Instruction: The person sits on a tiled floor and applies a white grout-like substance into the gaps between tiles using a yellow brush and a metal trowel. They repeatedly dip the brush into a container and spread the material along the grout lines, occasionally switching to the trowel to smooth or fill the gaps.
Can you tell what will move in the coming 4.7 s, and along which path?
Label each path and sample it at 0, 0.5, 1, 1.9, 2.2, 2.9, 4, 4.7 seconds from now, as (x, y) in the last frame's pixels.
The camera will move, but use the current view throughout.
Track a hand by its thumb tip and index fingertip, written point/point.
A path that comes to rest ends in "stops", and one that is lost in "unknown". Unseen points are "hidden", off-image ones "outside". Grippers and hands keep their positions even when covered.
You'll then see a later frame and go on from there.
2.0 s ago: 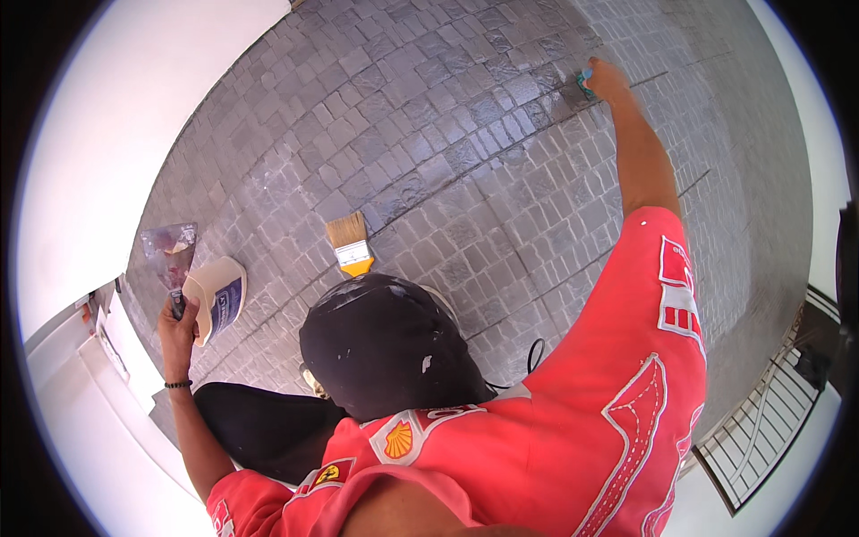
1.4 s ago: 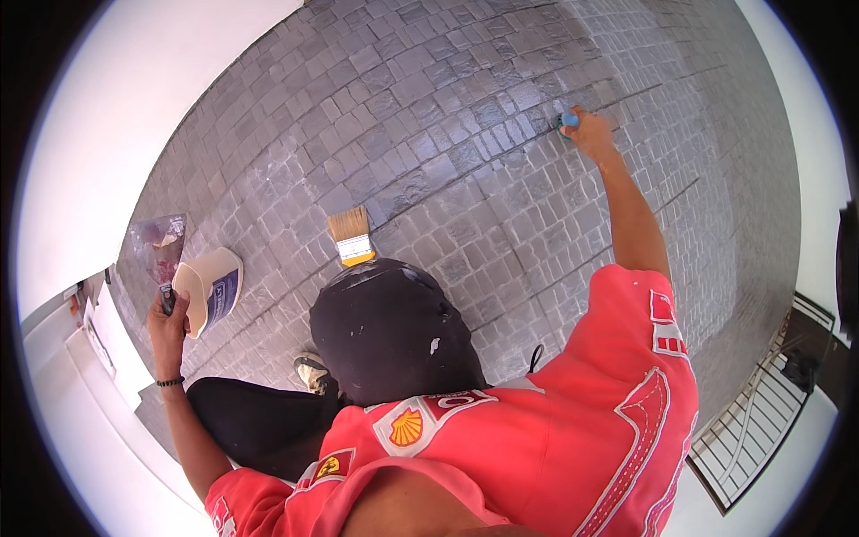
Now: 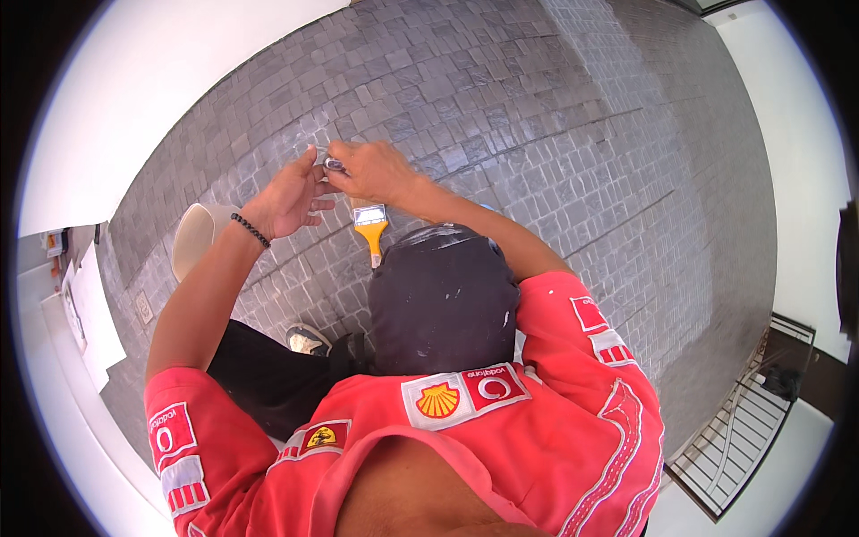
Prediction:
yellow-handled paintbrush: (370, 222) (370, 222) (370, 222) (469, 119) (590, 103) (357, 173) (303, 153) (137, 144)
metal trowel with black handle: (326, 162) (590, 101) (529, 214) (519, 230) (519, 230) (519, 230) (519, 230) hidden
white plastic container with blue label: (200, 238) (200, 238) (200, 238) (200, 238) (200, 238) (200, 238) (219, 254) (205, 294)
left hand: (320, 151)/(341, 171) (137, 263)/(154, 260) (179, 254)/(185, 250) (189, 257)/(197, 258) (187, 259)/(195, 262) (193, 269)/(195, 266) (234, 285)/(209, 274) (159, 345)/(140, 342)
right hand: (337, 171)/(344, 151) (623, 104)/(618, 109) (492, 242)/(496, 229) (488, 98)/(493, 99) (600, 90)/(605, 95) (363, 184)/(363, 167) (303, 165)/(315, 140) (129, 166)/(139, 124)

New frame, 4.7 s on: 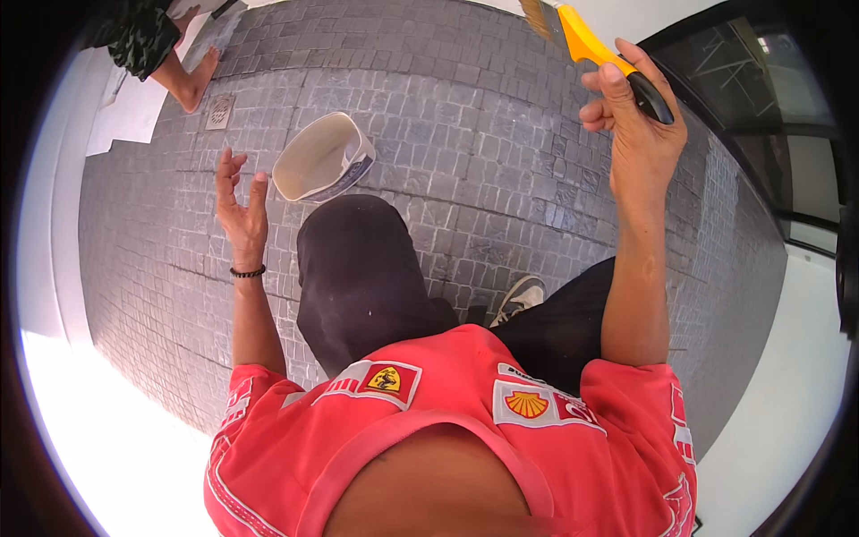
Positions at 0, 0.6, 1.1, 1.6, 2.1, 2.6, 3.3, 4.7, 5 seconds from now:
yellow-handled paintbrush: (580, 38) (681, 93) (687, 117) (703, 150) (698, 135) (661, 108) (652, 105) (365, 165) (371, 155)
left hand: (264, 172)/(234, 148) (492, 128)/(502, 111) (505, 132)/(513, 130) (500, 188)/(500, 194) (501, 270)/(521, 265) (477, 164)/(481, 140) (469, 197)/(464, 194) (562, 309)/(563, 286) (567, 309)/(564, 284)
right hand: (607, 68)/(615, 44) (697, 120)/(695, 110) (707, 127)/(705, 118) (720, 140)/(720, 130) (714, 141)/(710, 130) (709, 136)/(689, 125) (693, 126)/(678, 121) (353, 162)/(357, 153) (366, 158)/(373, 151)

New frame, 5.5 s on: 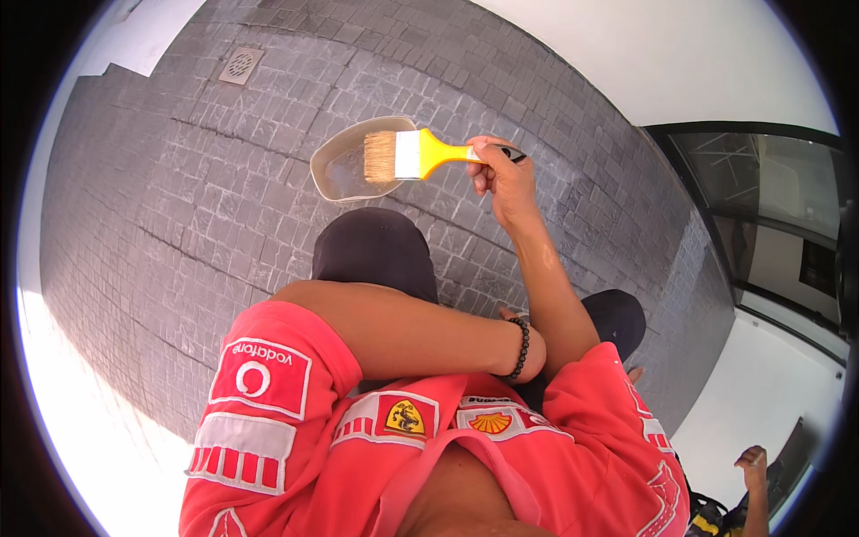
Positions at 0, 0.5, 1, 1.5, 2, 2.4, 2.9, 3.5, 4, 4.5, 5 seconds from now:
yellow-handled paintbrush: (419, 154) (501, 100) (596, 174) (489, 112) (566, 182) (571, 197) (606, 189) (599, 172) (562, 149) (283, 158) (294, 193)
left hand: (496, 371)/(501, 356) (508, 354)/(517, 340) (509, 358)/(514, 342) (521, 349)/(528, 340) (518, 352)/(512, 337) (544, 309)/(541, 270) (283, 173)/(270, 137) (329, 195)/(309, 170) (313, 213)/(290, 196) (326, 220)/(279, 200) (333, 222)/(280, 198)
right hand: (481, 148)/(471, 148) (529, 99)/(526, 99) (610, 170)/(610, 168) (506, 111)/(507, 106) (580, 181)/(575, 176) (574, 196)/(570, 188) (609, 198)/(607, 186) (603, 183)/(602, 172) (570, 155)/(569, 147) (309, 138)/(310, 129) (300, 184)/(304, 170)

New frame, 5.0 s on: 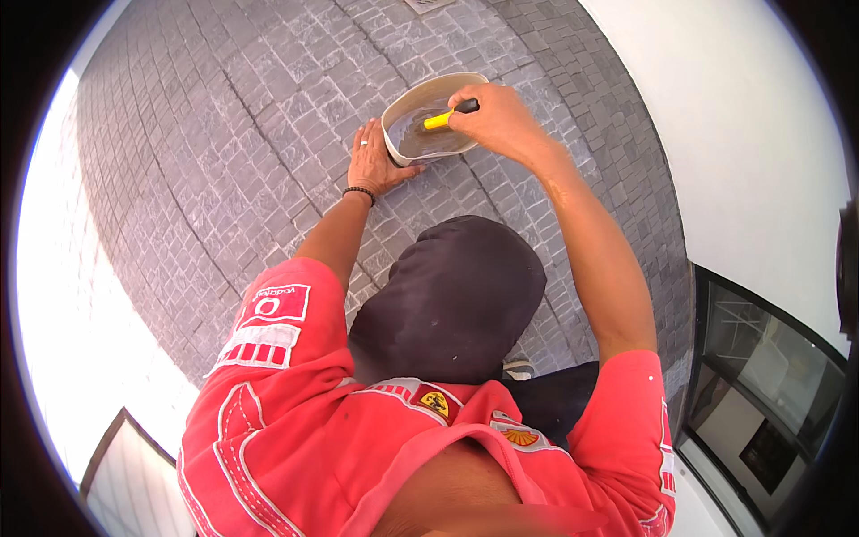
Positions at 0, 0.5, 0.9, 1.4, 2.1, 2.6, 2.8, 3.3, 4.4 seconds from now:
yellow-handled paintbrush: (436, 122) (527, 142) (588, 120) (619, 204) (552, 81) (610, 193) (619, 178) (565, 97) (615, 234)
right hand: (452, 118)/(456, 109) (587, 180)/(572, 170) (617, 132)/(613, 132) (637, 193)/(633, 195) (575, 83)/(570, 86) (636, 192)/(631, 197) (639, 179)/(635, 179) (565, 107)/(571, 100) (626, 248)/(623, 238)

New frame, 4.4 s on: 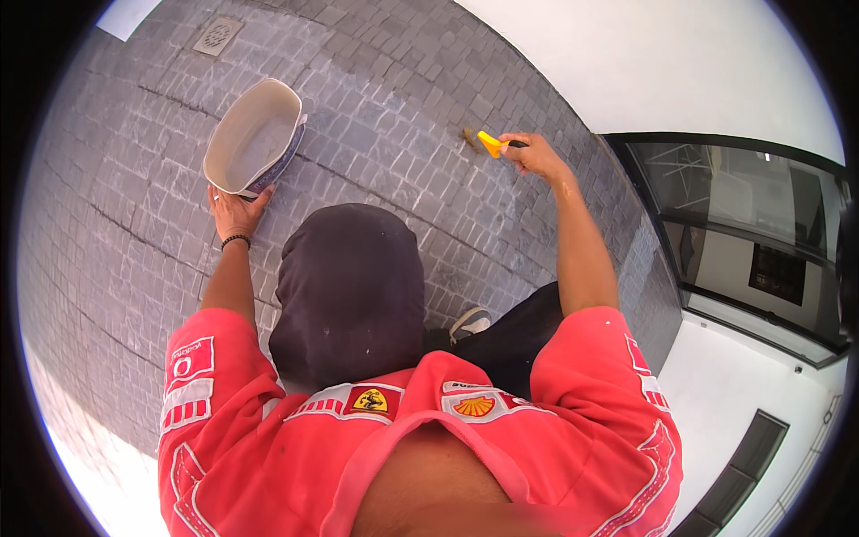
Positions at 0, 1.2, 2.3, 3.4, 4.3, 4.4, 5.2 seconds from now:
yellow-handled paintbrush: (489, 144) (327, 62) (329, 81) (337, 77) (372, 65) (374, 64) (340, 88)
right hand: (505, 151)/(500, 144) (340, 54)/(341, 57) (344, 77)/(343, 75) (360, 66)/(361, 69) (386, 67)/(387, 71) (386, 64)/(387, 66) (363, 81)/(357, 78)

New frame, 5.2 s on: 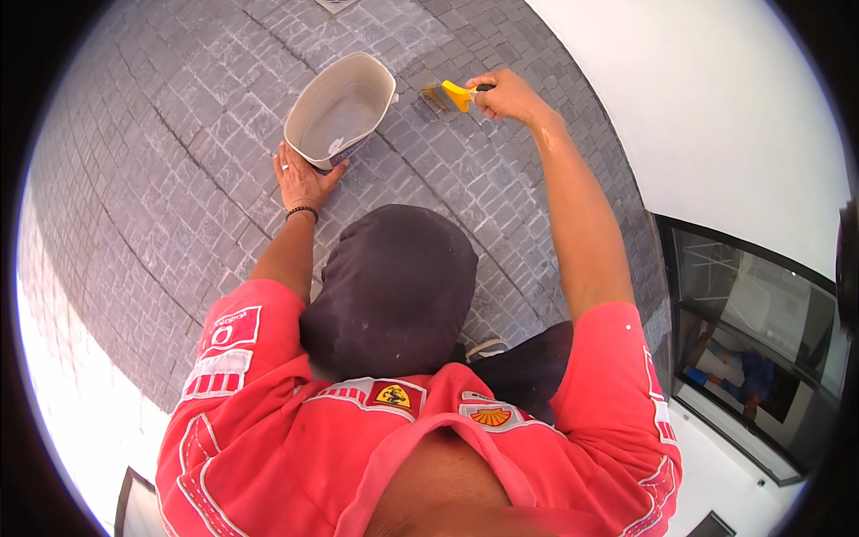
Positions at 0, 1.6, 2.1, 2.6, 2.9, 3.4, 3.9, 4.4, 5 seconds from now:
yellow-handled paintbrush: (454, 95) (491, 115) (483, 138) (443, 113) (444, 133) (510, 146) (350, 98) (358, 92) (523, 188)
right hand: (480, 99)/(471, 92) (510, 131)/(506, 123) (509, 145)/(502, 133) (482, 106)/(474, 107) (480, 118)/(473, 120) (534, 136)/(529, 134) (358, 82)/(364, 86) (407, 82)/(399, 90) (536, 198)/(535, 186)

